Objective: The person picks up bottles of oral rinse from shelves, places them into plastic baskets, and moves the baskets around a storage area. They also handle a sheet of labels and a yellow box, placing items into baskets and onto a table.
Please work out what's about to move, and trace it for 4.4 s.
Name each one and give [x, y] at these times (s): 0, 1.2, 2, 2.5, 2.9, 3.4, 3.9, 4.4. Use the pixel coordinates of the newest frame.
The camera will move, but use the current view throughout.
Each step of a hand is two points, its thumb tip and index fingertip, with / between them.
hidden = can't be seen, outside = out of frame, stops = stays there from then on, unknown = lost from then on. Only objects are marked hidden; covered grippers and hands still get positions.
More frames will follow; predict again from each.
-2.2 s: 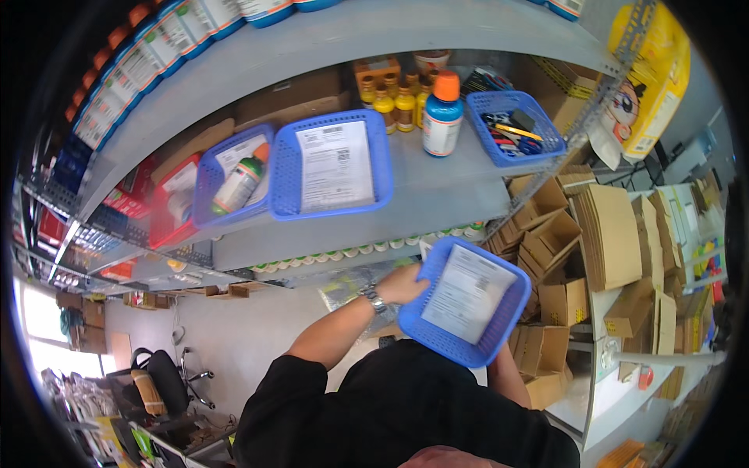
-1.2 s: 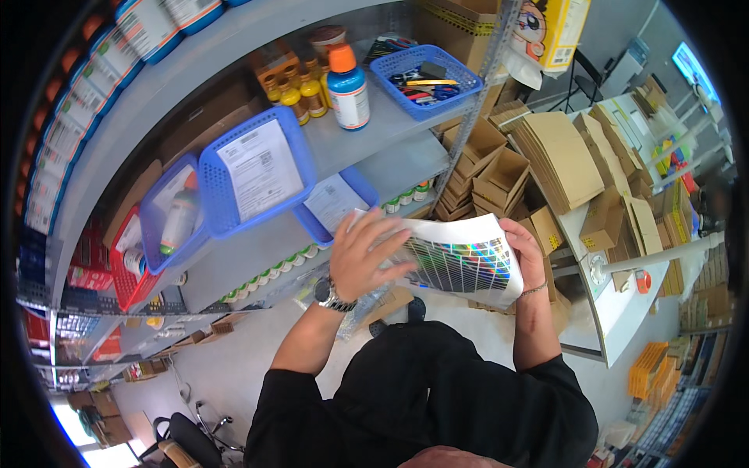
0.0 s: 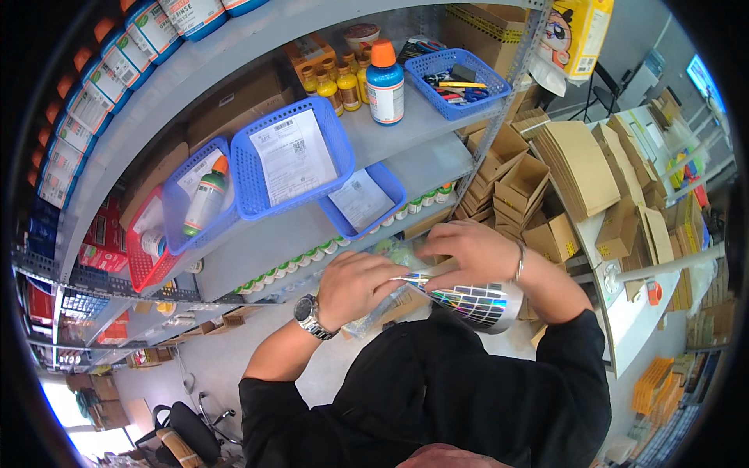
holographic sticker sheet: [462, 298] [488, 214] [504, 224] [470, 260] [437, 300] [418, 305] [420, 277] [445, 235]
blue oral rinse bottle with orange cap: [385, 85] [385, 85] [369, 99] [390, 186] [360, 232] [351, 237] [343, 224] [301, 144]
left hand: [400, 282]/[404, 270] [468, 178]/[470, 181] [388, 105]/[349, 105] [357, 194]/[382, 166] [310, 260]/[357, 206] [311, 265]/[354, 220] [296, 250]/[347, 201] [311, 122]/[283, 143]
right hand: [427, 282]/[429, 257] [481, 187]/[480, 177] [506, 176]/[504, 173] [455, 179]/[450, 184] [411, 218]/[411, 223] [396, 240]/[400, 238] [398, 216]/[408, 211] [448, 178]/[446, 181]

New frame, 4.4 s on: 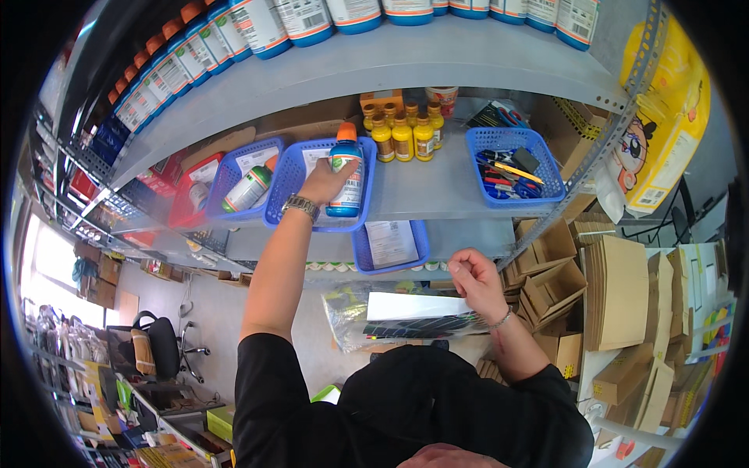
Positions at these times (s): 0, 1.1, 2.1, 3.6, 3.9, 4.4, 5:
holographic sticker sheet: [421, 315] [449, 281] [505, 328] [361, 347] [335, 345] [377, 335] [434, 319]
blue oral rinse bottle with orange cap: hidden hidden [594, 1] [330, 267] [308, 265] [300, 209] [317, 174]
left hand: [357, 159]/[333, 165] [438, 286]/[440, 274] [613, 30]/outside [299, 275]/[353, 246] [279, 275]/[330, 246] [279, 196]/[309, 188] [331, 152]/[300, 141]
right hand: [450, 265]/[449, 266] [450, 291]/[453, 279] [535, 298]/[539, 295] [378, 310]/[378, 306] [347, 308]/[352, 302] [403, 285]/[407, 272] [472, 270]/[466, 256]

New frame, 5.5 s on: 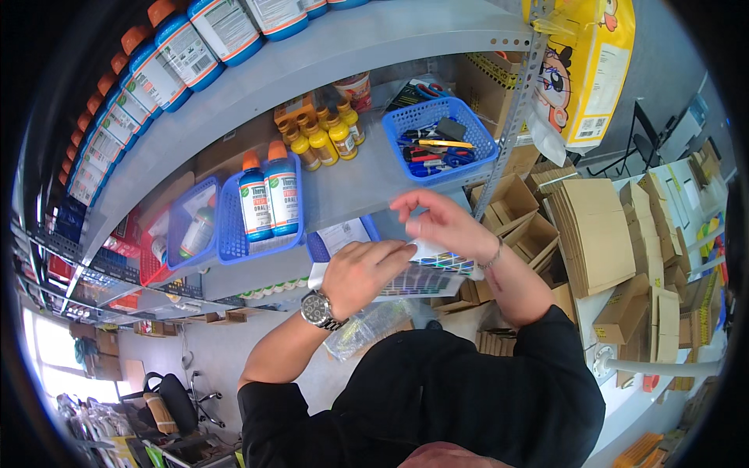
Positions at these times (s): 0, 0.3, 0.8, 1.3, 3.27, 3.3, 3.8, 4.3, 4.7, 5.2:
holographic sticker sheet: [412, 274] [406, 256] [428, 280] [444, 260] [483, 279] [482, 279] [382, 357] [333, 368] [337, 364] [386, 303]
blue oral rinse bottle with orange cap: hidden hidden hidden hidden outside outside [276, 242] [258, 287] [268, 283] [199, 227]
left hand: [401, 268]/[409, 251] [401, 255]/[406, 239] [417, 258]/[424, 243] [426, 268]/[430, 248] outside outside [229, 143]/[196, 111] [219, 229]/[201, 220] [232, 232]/[213, 218] [201, 190]/[175, 188]
right hand: [406, 222]/[391, 210] [423, 261]/[422, 249] [436, 263]/[439, 261] [449, 264]/[448, 253] [520, 264]/[524, 262] [517, 264]/[522, 261] [417, 277]/[418, 260] [321, 300]/[323, 283] [325, 293]/[335, 275] [396, 257]/[400, 248]

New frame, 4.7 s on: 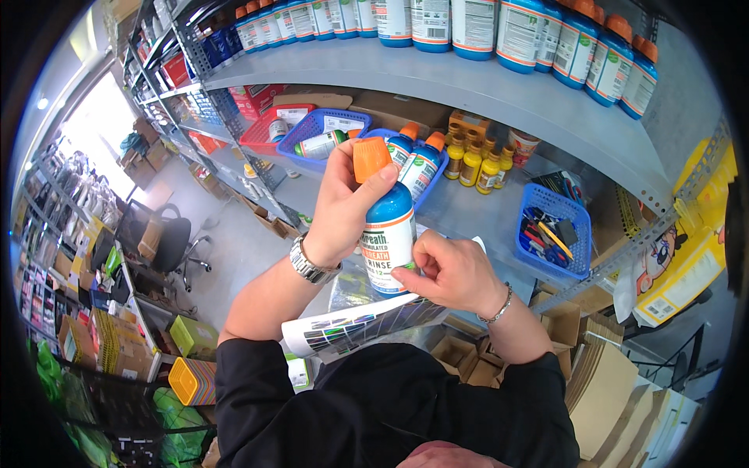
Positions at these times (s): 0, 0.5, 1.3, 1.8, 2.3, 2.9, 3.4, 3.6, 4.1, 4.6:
holographic sticker sheet: [365, 324] [426, 314] [325, 267] [294, 252] [250, 238] [302, 295] [312, 304] [312, 304] [331, 312] [245, 330]
blue oral rinse bottle with orange cap: [386, 225] [346, 141] [375, 151] stops
blue oral rinse bottle with orange cap: [277, 130] [277, 130] [288, 136] [256, 118] [212, 151] [260, 117] [292, 123] stops
left hand: [390, 168]/[375, 146] [366, 118]/[345, 98] [299, 120]/[281, 110] [247, 114]/[260, 102] [196, 144]/[221, 116] [265, 116]/[254, 100] [293, 113]/[284, 103] [267, 132]/[259, 116] [277, 376]/[267, 370] [282, 408]/[275, 409]
right hand: [406, 267]/[425, 262] [464, 289]/[470, 285] [357, 258]/[386, 239] [323, 251]/[341, 227] [268, 239]/[288, 205] [324, 290]/[342, 282] [332, 307]/[349, 302] [336, 301]/[346, 291] [335, 281]/[336, 271] [247, 302]/[247, 294]

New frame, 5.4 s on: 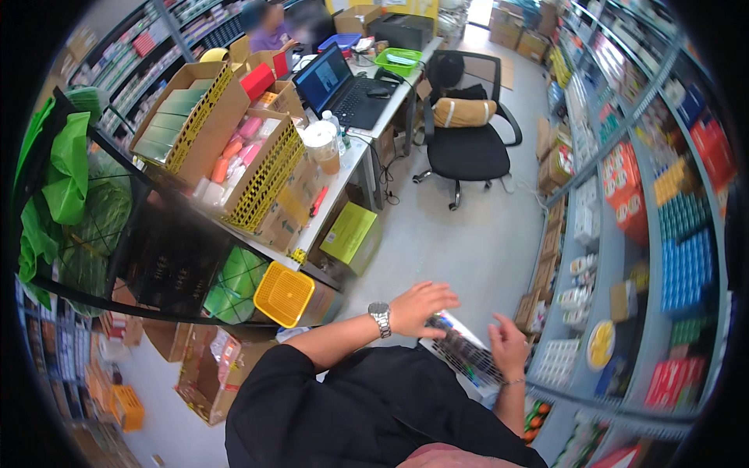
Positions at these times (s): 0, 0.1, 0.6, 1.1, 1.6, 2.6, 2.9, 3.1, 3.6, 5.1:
holographic sticker sheet: [462, 349] [468, 311] [415, 209] [371, 187] [365, 178] [366, 182] [365, 182] [364, 183] [373, 213] outside
bunch of yellow and white sachets: hidden hidden hidden hidden hidden hidden [269, 148] [269, 127] [284, 108] hidden
left hand: [440, 326]/[451, 301] [448, 311]/[459, 289] [389, 229]/[393, 216] [365, 215]/[359, 204] [380, 201]/[368, 196] [387, 203]/[375, 199] [384, 203]/[373, 199] [384, 205]/[373, 202] [393, 248]/[383, 242] outside
right hand: [490, 329]/[495, 318] [477, 292]/[480, 278] [401, 136]/[394, 121] [282, 128]/[282, 131] [278, 156]/[280, 158] [283, 154]/[282, 159] [278, 136]/[275, 143] [278, 108]/[272, 113] [297, 81]/[288, 85] unknown

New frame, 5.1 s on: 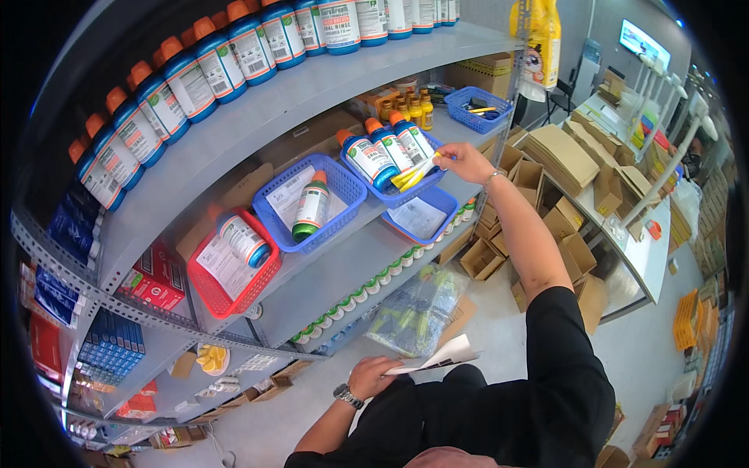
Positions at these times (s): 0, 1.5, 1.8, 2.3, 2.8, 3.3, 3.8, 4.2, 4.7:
holographic sticker sheet: [435, 357] [448, 275] [436, 293] [459, 261] [478, 246] [475, 262] [485, 300] [516, 339] [576, 361]
blue oral rinse bottle with orange cap: [412, 142] [412, 142] [412, 142] [412, 142] [412, 142] [457, 157] [534, 225] [591, 297] [641, 348]
blue oral rinse bottle with orange cap: [391, 149] [391, 149] [391, 149] [391, 149] [391, 149] [436, 164] [514, 215] [579, 279] [638, 331]
blue oral rinse bottle with orange cap: [369, 161] [369, 161] [369, 161] [369, 161] [369, 161] [411, 171] [491, 209] [562, 263] [632, 312]
blue oral rinse bottle with orange cap: [240, 236] [229, 245] [232, 242] [234, 272] [207, 241] [299, 196] [288, 198] [292, 194] [463, 189]
red plastic basket with paper slip: [233, 262] [233, 262] [233, 262] [230, 262] [216, 244] [308, 186] [296, 193] [302, 191] [521, 217]
blue plastic basket with green bottle: [309, 202] [309, 202] [309, 202] [309, 202] [309, 202] [322, 224] [310, 228] [319, 228] [502, 232]
blue plastic basket with paper slip: [394, 165] [394, 165] [394, 165] [394, 165] [399, 163] [439, 179] [510, 231] [567, 290] [626, 337]
bunch of yellow and white sachets: [415, 173] [406, 187] [406, 187] [406, 187] [406, 187] [450, 207] hidden hidden hidden
left hand: [396, 376]/[400, 367] [241, 232]/[211, 243] [246, 243]/[219, 232] [208, 288]/[192, 282] [186, 288]/[189, 285] [253, 222]/[256, 230] [248, 226]/[253, 236] [274, 239]/[275, 235] [459, 252]/[458, 246]
right hand: [435, 162]/[435, 159] [458, 269]/[455, 268] [449, 260]/[444, 259] [465, 179]/[456, 183] [438, 163]/[427, 181] [478, 195]/[465, 204] [535, 275]/[525, 277] [565, 345]/[558, 345] [606, 383]/[603, 383]

